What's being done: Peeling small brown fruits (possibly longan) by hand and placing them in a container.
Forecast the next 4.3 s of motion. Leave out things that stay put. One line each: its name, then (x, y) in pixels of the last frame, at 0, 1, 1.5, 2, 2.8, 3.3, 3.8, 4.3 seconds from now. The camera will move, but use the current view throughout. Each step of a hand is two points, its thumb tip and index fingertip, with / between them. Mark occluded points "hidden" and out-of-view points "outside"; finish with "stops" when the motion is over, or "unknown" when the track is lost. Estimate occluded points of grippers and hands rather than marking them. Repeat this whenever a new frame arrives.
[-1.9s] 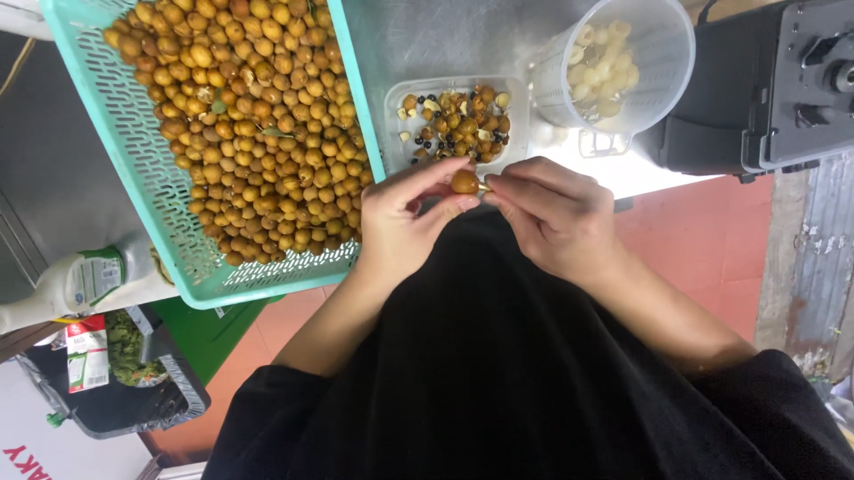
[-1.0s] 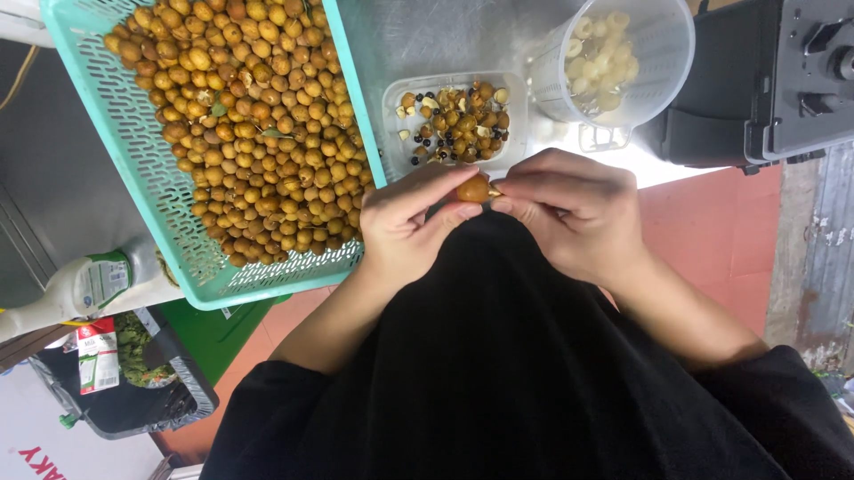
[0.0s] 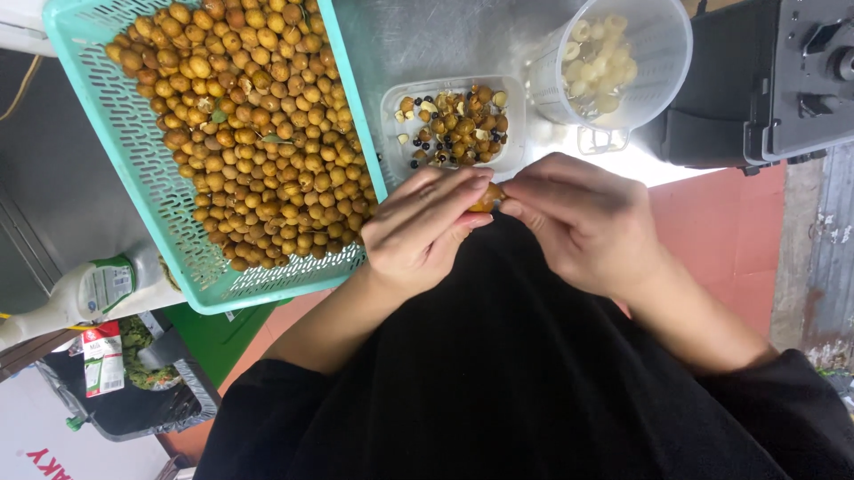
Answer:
small brown longan fruit: (484, 199) (477, 166) (457, 154) (468, 157) (473, 152) (471, 151) (474, 161) (467, 158)
thin wooden pitting stick: (499, 177) (500, 171) (494, 165) (503, 157) (511, 144) (526, 143) (520, 149) (526, 153)
left hand: (494, 208)/(477, 173) (468, 173)/(477, 144) (453, 163)/(460, 131) (475, 173)/(471, 141) (470, 151)/(469, 130) (463, 157)/(467, 133) (474, 161)/(478, 143) (470, 163)/(472, 146)
right hand: (507, 197)/(512, 178) (507, 178)/(499, 181) (509, 176)/(503, 179) (489, 167)/(488, 146) (490, 154)/(486, 137) (496, 154)/(496, 149) (496, 159)/(489, 151) (499, 150)/(493, 148)

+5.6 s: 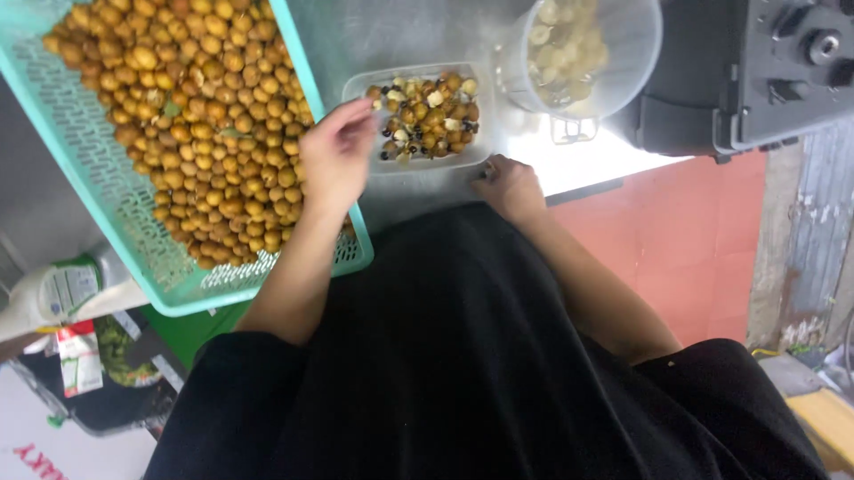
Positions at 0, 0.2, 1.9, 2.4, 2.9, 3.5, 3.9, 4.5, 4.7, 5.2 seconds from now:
thin wooden pitting stick: (487, 171) (480, 173) (542, 168) (547, 169) (580, 220) (623, 286) (807, 406) (759, 392) (718, 372) (634, 266)
left hand: (374, 122)/(372, 101) (339, 185)/(337, 165) unknown
right hand: (480, 180)/(493, 172) (478, 181)/(476, 168) (535, 182)/(539, 163) (538, 176)/(544, 165) (516, 185)/(527, 159) (618, 226)/(583, 204) outside outside (807, 333)/(781, 305) (622, 220)/(608, 206)

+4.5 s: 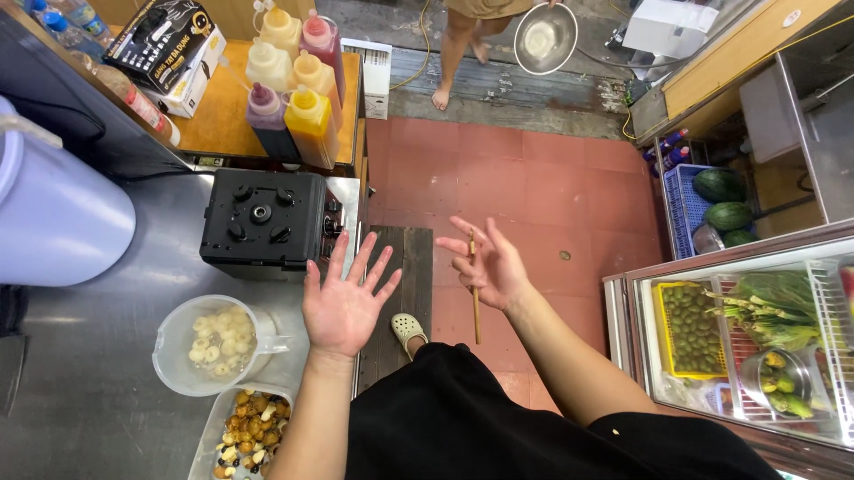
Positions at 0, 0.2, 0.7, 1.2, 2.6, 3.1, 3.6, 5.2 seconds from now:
thin wooden pitting stick: (475, 291) (460, 311) (358, 353) (309, 393) (299, 312) hidden hidden hidden
left hand: (305, 262)/(346, 231) (297, 306)/(322, 277) (299, 453)/(293, 443) outside (367, 418)/(340, 431) (469, 469)/(453, 473) outside (713, 471)/(742, 451)
right hand: (490, 216)/(452, 218) (429, 253)/(416, 255) (314, 357)/(311, 355) (310, 408)/(299, 401) (314, 307)/(306, 313) unknown

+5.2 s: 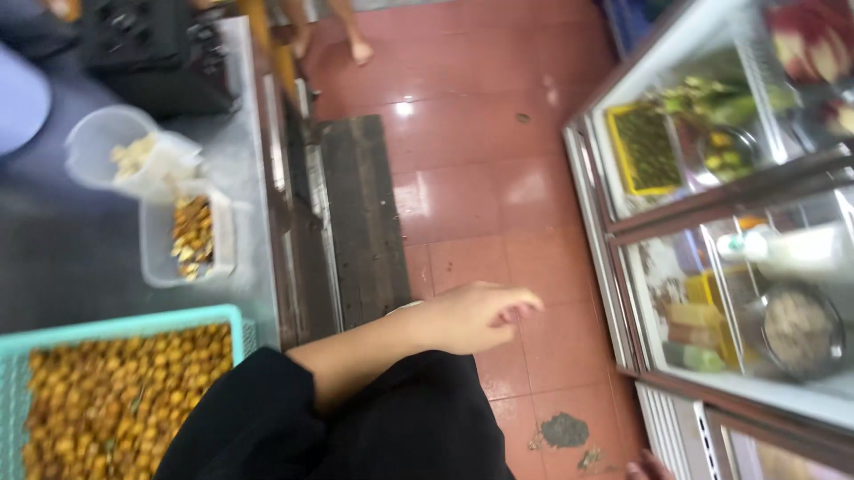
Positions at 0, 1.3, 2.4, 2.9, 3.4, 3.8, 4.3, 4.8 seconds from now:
small brown longan fruit: hidden hidden hidden (30, 360) (32, 344) (35, 338) (6, 335) (40, 335)
thin wooden pitting stick: hidden (74, 279) (118, 316) (25, 323) (13, 324) (15, 328) (39, 324) (61, 320)
shallow clear plastic tray of peels: (188, 237) (188, 237) (136, 297) (179, 305) stops
left hand: (507, 338)/(539, 316) (32, 429)/(18, 429) (109, 407)/(106, 400) (32, 367)/(26, 362) (38, 343)/(24, 346) (43, 338)/(27, 341) (15, 335)/outside (45, 337)/(30, 338)
right hand: (637, 447)/(652, 436) (104, 285)/(93, 290) (128, 303)/(121, 303) (35, 313)/(27, 314) (12, 319)/(18, 318) (15, 324)/(13, 323) (18, 322)/(15, 321) (56, 313)/(63, 316)

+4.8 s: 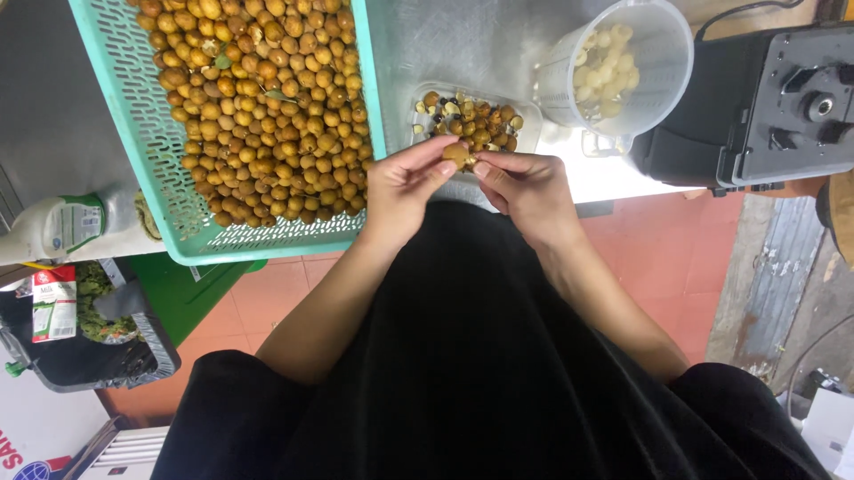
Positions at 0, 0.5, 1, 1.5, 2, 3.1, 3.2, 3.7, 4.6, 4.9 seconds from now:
small brown longan fruit: (455, 156) (440, 156) (451, 162) (452, 174) (452, 175) (467, 174) (471, 176) (476, 208) (477, 202) (464, 184)
thin wooden pitting stick: (471, 164) hidden hidden hidden (469, 189) hidden hidden (581, 240) (557, 200) (531, 189)
left hand: (450, 167)/(452, 138) (432, 167)/(438, 136) (447, 175)/(449, 146) (447, 167)/(456, 147) (448, 188)/(451, 159) (464, 188)/(467, 159) (468, 188)/(471, 163) (485, 212)/(474, 191) (467, 199)/(468, 182) (455, 179)/(463, 168)
right hand: (482, 166)/(477, 157) (488, 172)/(492, 167) (469, 176)/(473, 170) (470, 182)/(477, 177) (472, 186)/(476, 182) (484, 186)/(483, 185) (485, 184)/(485, 198) (499, 203)/(501, 207) (493, 188)/(498, 191) (485, 177)/(484, 181)

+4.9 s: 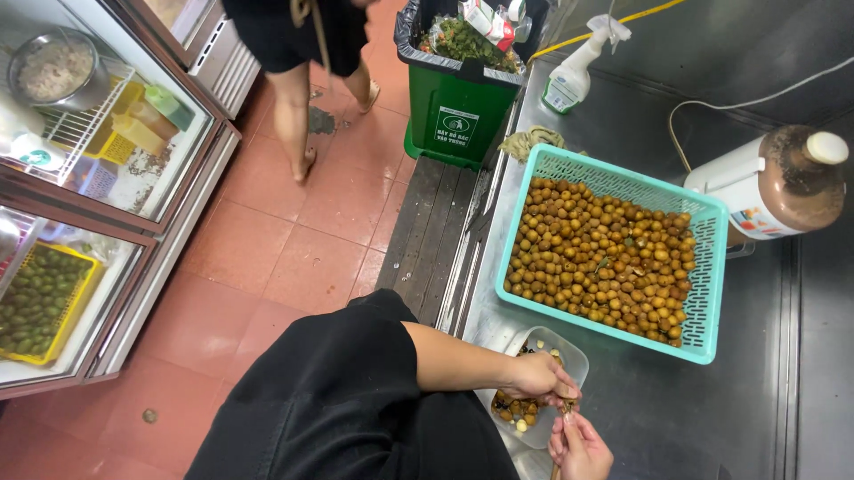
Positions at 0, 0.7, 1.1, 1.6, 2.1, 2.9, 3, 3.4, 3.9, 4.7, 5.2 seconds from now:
small brown longan fruit: (566, 397) (567, 385) (584, 369) (594, 349) (606, 329) (617, 336) (606, 328) (595, 323) (566, 334) (601, 324) (628, 316)
thin wooden pitting stick: (558, 456) hidden hidden (547, 403) (612, 338) (610, 365) (602, 367) (584, 368) (564, 370) (580, 340) hidden
left hand: (577, 394)/(579, 399) (575, 378)/(577, 383) (601, 365)/(603, 368) (565, 354)/(573, 356) (613, 321)/(615, 331) (610, 332)/(615, 334) (606, 325)/(613, 327) (589, 330)/(600, 332) (561, 335)/(566, 336) (596, 304)/(604, 305) (619, 308)/(632, 313)
right hand: (570, 417)/(562, 412) (568, 394)/(563, 391) (589, 389)/(580, 382) (570, 361)/(564, 359) (612, 341)/(606, 336) (613, 340)/(618, 344) (611, 341)/(615, 345) (603, 336)/(609, 332) (566, 339)/(568, 336) (606, 308)/(605, 306) (632, 320)/(636, 325)

